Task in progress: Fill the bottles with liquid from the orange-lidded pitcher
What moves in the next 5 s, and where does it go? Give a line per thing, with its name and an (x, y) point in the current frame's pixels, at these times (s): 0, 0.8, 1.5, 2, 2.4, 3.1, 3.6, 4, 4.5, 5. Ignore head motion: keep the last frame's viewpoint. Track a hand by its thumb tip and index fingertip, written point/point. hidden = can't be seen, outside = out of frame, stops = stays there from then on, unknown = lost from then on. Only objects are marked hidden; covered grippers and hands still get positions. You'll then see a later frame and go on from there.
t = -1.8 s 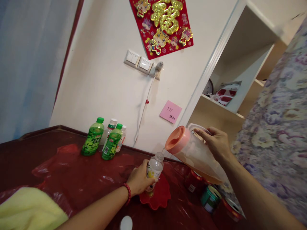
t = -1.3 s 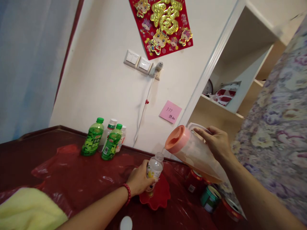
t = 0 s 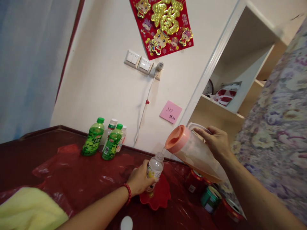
clear pitcher with orange lid: (198, 153) (197, 153) (193, 157) (189, 173) (195, 191) (201, 202) (213, 205) stops
white bottle cap: (127, 224) (127, 224) (127, 224) (127, 224) (127, 224) (127, 224) (127, 224) (124, 221) (132, 223) (163, 151)
left hand: (154, 180)/(151, 166) (154, 180)/(151, 166) (154, 180)/(152, 166) (155, 176)/(151, 165) (157, 174)/(152, 164) (158, 173)/(152, 161) (158, 175)/(152, 163) (157, 175)/(152, 164) (157, 176)/(152, 165) (154, 177)/(152, 166)
right hand: (194, 128)/(204, 137) (194, 129)/(205, 137) (194, 133)/(200, 140) (209, 154)/(210, 165) (221, 176)/(219, 185) (235, 197)/(225, 191) (256, 223)/(254, 223) outside/(127, 216) outside/(135, 213) (162, 154)/(161, 148)

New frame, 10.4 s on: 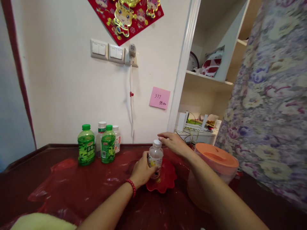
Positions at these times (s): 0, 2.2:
white bottle cap: (157, 142) (151, 140)

